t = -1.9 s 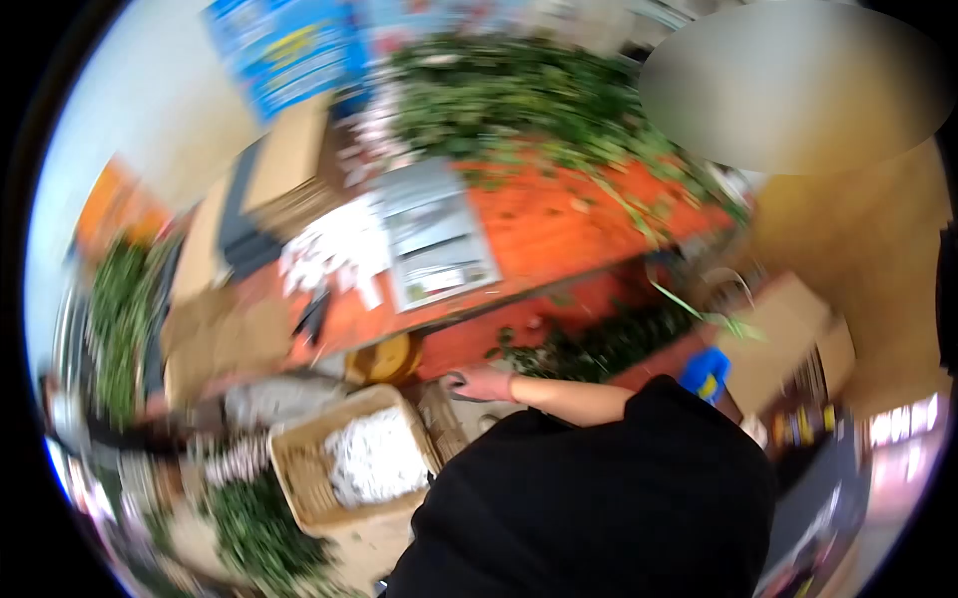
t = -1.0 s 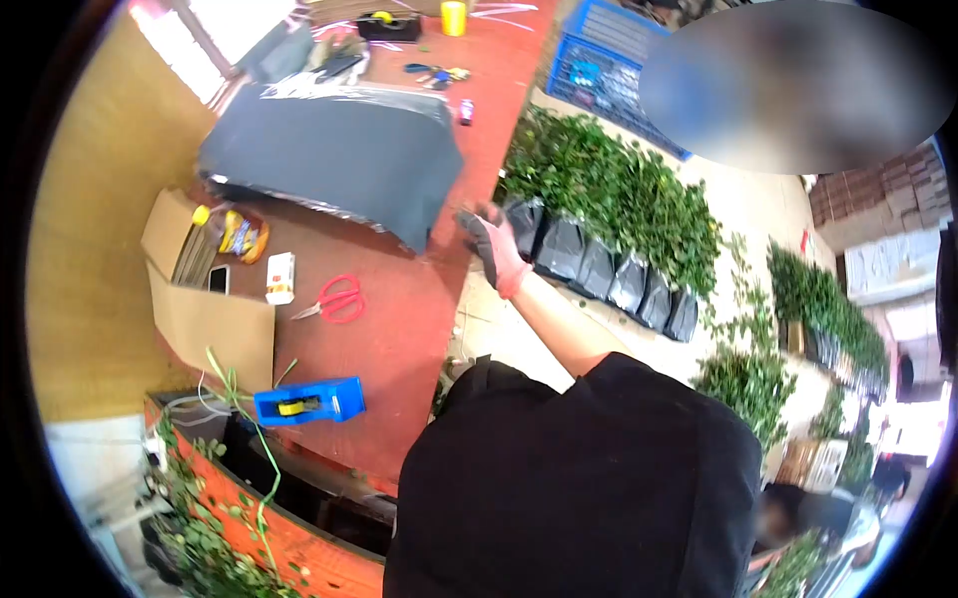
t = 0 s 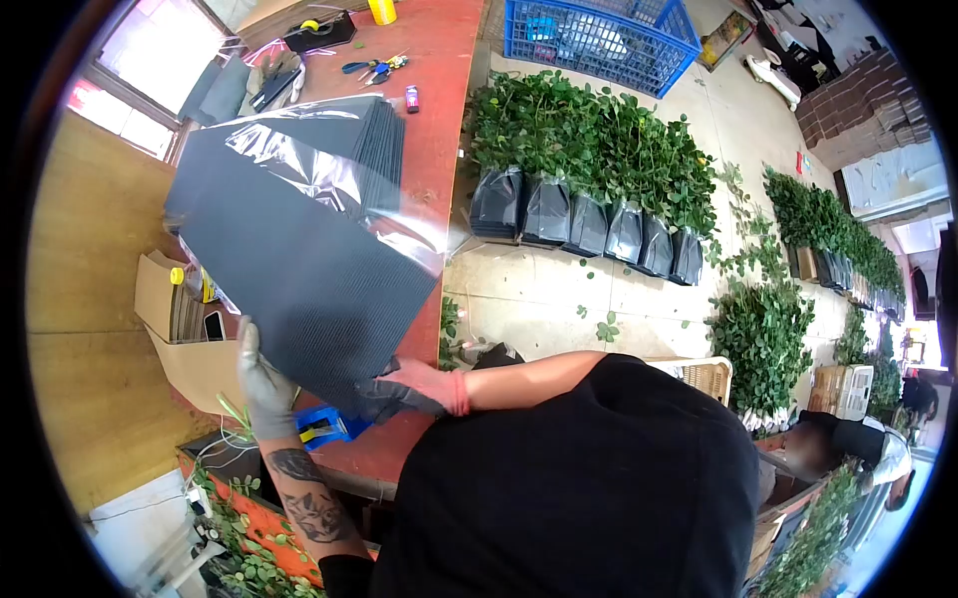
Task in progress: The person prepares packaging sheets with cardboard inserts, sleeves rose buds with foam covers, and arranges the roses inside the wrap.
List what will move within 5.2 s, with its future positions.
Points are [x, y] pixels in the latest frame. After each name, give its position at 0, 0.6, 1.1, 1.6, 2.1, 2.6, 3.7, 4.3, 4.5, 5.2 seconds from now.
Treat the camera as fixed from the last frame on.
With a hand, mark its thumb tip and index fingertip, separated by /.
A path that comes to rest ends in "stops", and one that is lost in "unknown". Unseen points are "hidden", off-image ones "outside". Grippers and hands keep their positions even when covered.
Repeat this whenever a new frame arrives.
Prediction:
black corrugated wrapping sheet: [302, 284] [237, 266] [283, 503] outside outside outside outside outside outside outside
small brown cardboard insert: hidden hidden hidden [668, 587] [668, 587] [668, 587] outside outside outside outside
left hand: [244, 327]/[258, 303] [207, 390]/[182, 328] outside/[282, 589] outside outside outside outside outside outside outside
right hand: [370, 377]/[358, 377] [400, 382]/[384, 361] [390, 263]/[371, 203] [200, 580]/[174, 571] outside outside outside outside outside outside

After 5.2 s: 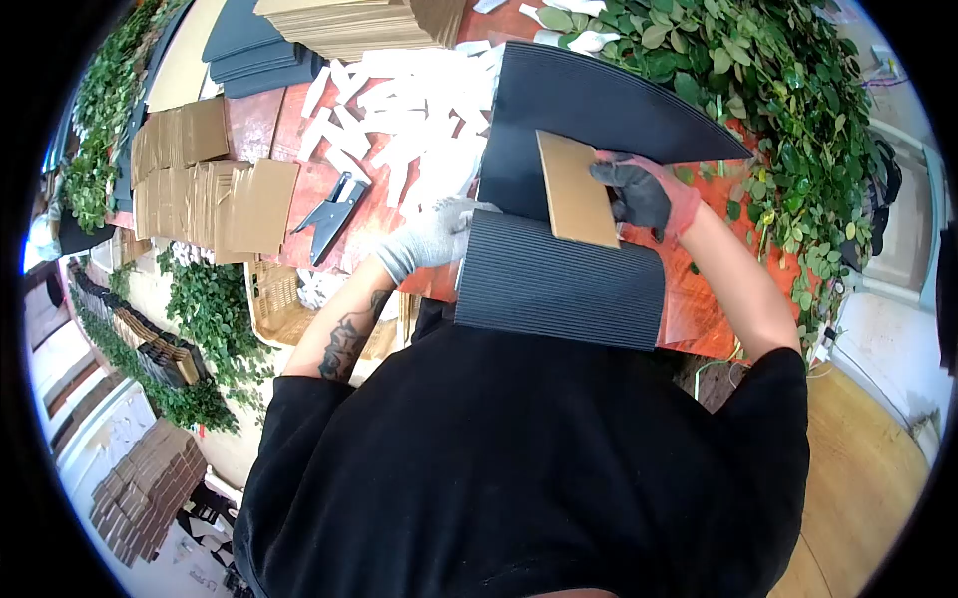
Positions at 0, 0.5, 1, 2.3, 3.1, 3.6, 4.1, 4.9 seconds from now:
black corrugated wrapping sheet: [557, 221] [559, 231] [565, 223] [565, 223] [565, 221] [555, 199] [558, 191] [563, 212]
small brown cardboard insert: [578, 188] [536, 180] [532, 180] [521, 183] [528, 177] [564, 235] [610, 114] [550, 183]
left hand: [488, 234]/[499, 219] [490, 237]/[497, 224] [494, 206]/[520, 189] [458, 205]/[494, 180] [490, 238]/[498, 217] [482, 224]/[494, 209] stops
right hand: [592, 164]/[575, 165] [554, 175]/[555, 174] [552, 177]/[562, 173] [582, 213]/[576, 174] [548, 157]/[559, 167] [599, 232]/[590, 178] [653, 127]/[658, 90] [570, 170]/[548, 174]

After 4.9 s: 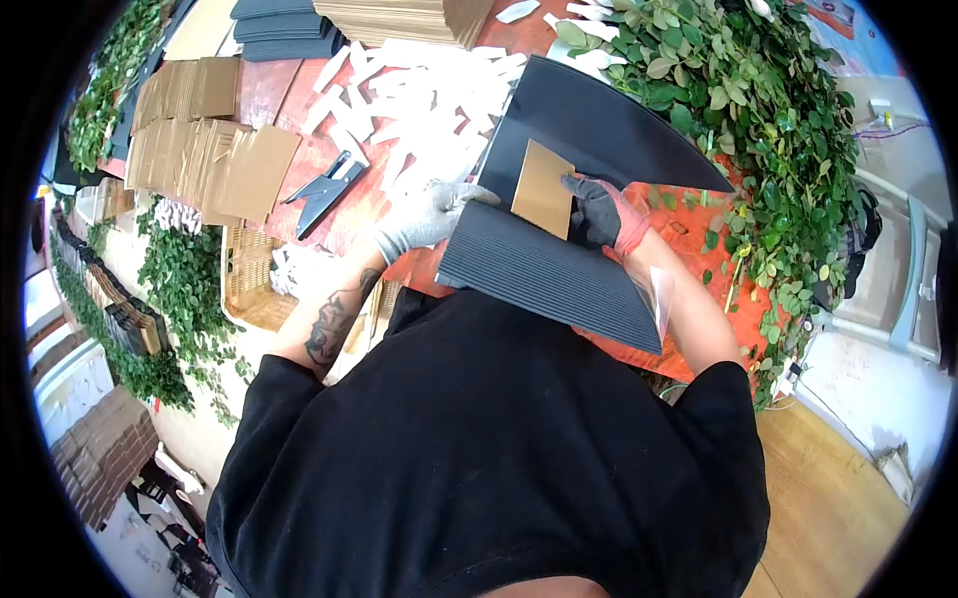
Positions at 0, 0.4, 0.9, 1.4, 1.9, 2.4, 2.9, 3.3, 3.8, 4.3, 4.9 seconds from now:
black corrugated wrapping sheet: [554, 217] [560, 213] [556, 220] [552, 224] [563, 199] stops
small brown cardboard insert: [545, 188] [547, 185] [545, 197] [531, 182] stops
small bunch of roses: hidden hidden hidden hidden hidden hidden hidden hidden [717, 14] [748, 34] hidden
left hand: [479, 212]/[495, 202] [468, 209]/[488, 201] [472, 217]/[483, 204] [474, 224]/[482, 212] [500, 193]/[524, 173] [491, 189]/[519, 166] [452, 171]/[458, 131] [427, 119]/[452, 37] unknown
right hand: [567, 178]/[545, 179] [563, 169]/[543, 173] [569, 181]/[556, 176] [553, 170]/[553, 170] [544, 173]/[561, 179] [565, 352]/[544, 290] [598, 321]/[585, 274] [721, 240]/[697, 171] [676, 21]/outside [773, 44]/[787, 23] unknown

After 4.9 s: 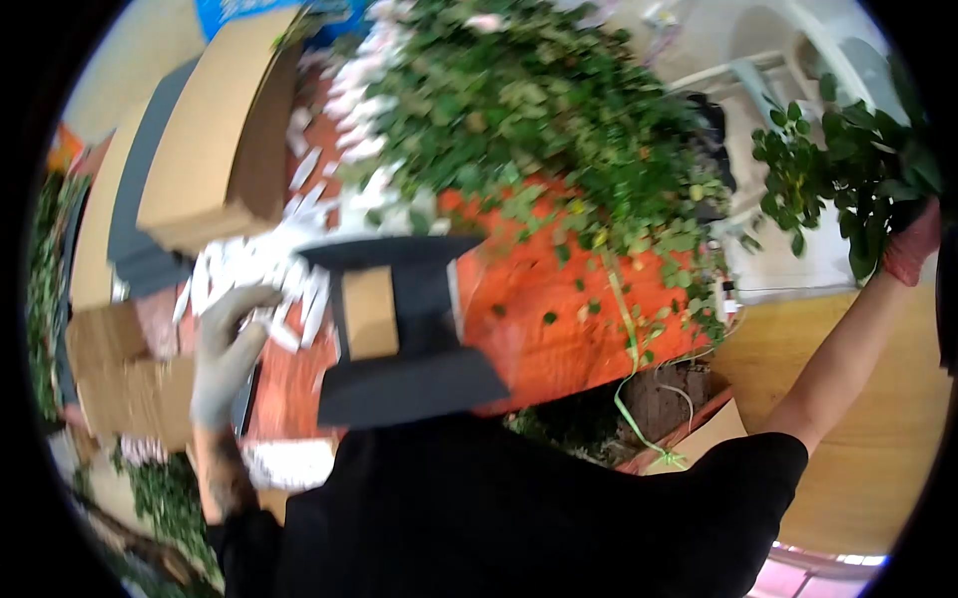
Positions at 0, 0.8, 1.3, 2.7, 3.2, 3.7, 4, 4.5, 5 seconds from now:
small bunch of roses: [876, 172] [471, 296] [450, 297] [470, 293] stops
long-stemmed rose: hidden hidden hidden [456, 297] [691, 255] [579, 286] [461, 326] [451, 329] [449, 334]
white foam bud sleeve: hidden hidden hidden hidden hidden [459, 292] [372, 340] [372, 341] [307, 337]
left hand: [260, 319]/[269, 294] [357, 325]/[358, 297] [340, 308]/[339, 283] [363, 337]/[363, 306] [378, 337]/[385, 318] [364, 326]/[371, 306] [361, 310]/[356, 295] [356, 345]/[353, 335] [286, 336]/[289, 325]
right hand: [826, 180]/[833, 142] [459, 318]/[440, 280] [441, 297]/[424, 283] [429, 282]/[413, 271] [689, 239]/[689, 204] [590, 311]/[553, 274] [445, 335]/[417, 324] [407, 341]/[402, 329] [410, 343]/[388, 322]

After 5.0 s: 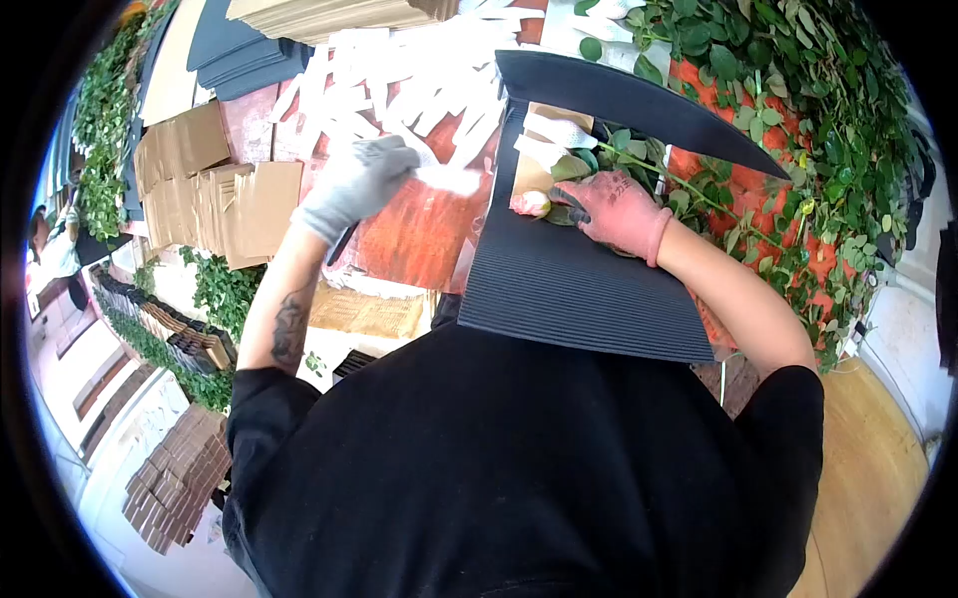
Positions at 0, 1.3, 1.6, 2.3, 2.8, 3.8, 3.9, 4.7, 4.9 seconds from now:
long-stemmed rose: [629, 227] [641, 254] [638, 244] [631, 233] [593, 229] stops
white foam bud sleeve: [446, 178] hidden hidden hidden hidden [408, 242] stops
white foam bud sleeve: [542, 152] [542, 152] [542, 152] [542, 152] [542, 152] [475, 172] [423, 192] hidden hidden
white foam bud sleeve: [560, 132] [560, 132] [560, 132] [560, 132] [560, 132] [560, 132] [560, 132] [528, 163] [528, 160]
left hand: [416, 173]/[423, 159] [530, 234]/[543, 226] [528, 231]/[536, 222] [527, 231]/[538, 222] [515, 225]/[530, 218] [431, 175]/[442, 164] [424, 173]/[445, 151] [504, 179]/[521, 163] [489, 156]/[502, 147]
right hand: [581, 223]/[562, 187] [717, 317]/[719, 314] [708, 289]/[710, 289] [714, 291]/[715, 281] [580, 206]/[573, 170] [576, 197]/[562, 175] [577, 200]/[560, 178] [574, 174]/[561, 154] [579, 174]/[564, 150]

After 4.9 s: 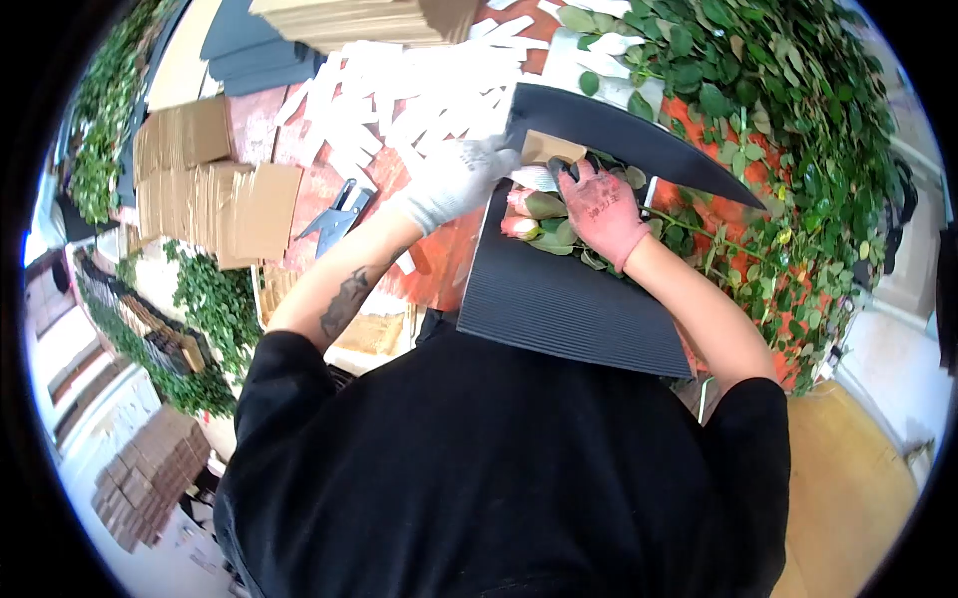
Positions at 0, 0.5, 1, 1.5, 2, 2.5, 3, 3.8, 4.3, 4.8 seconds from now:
long-stemmed rose: hidden hidden outside outside hidden hidden [715, 272] [647, 193] [627, 178] [625, 179]
white foam bud sleeve: hidden hidden hidden hidden hidden [778, 24] [558, 219] [536, 149] stops
left hand: [494, 169]/[508, 162] [524, 204]/[544, 179] [536, 218]/[551, 181] [534, 228]/[550, 186] [538, 219]/[551, 186] [536, 214]/[553, 188] [551, 222]/[576, 205] [528, 219]/[546, 190] [530, 217]/[542, 188] [526, 219]/[539, 196]
right hand: [578, 195]/[566, 171] [582, 204]/[568, 176] [714, 25]/outside outside unknown

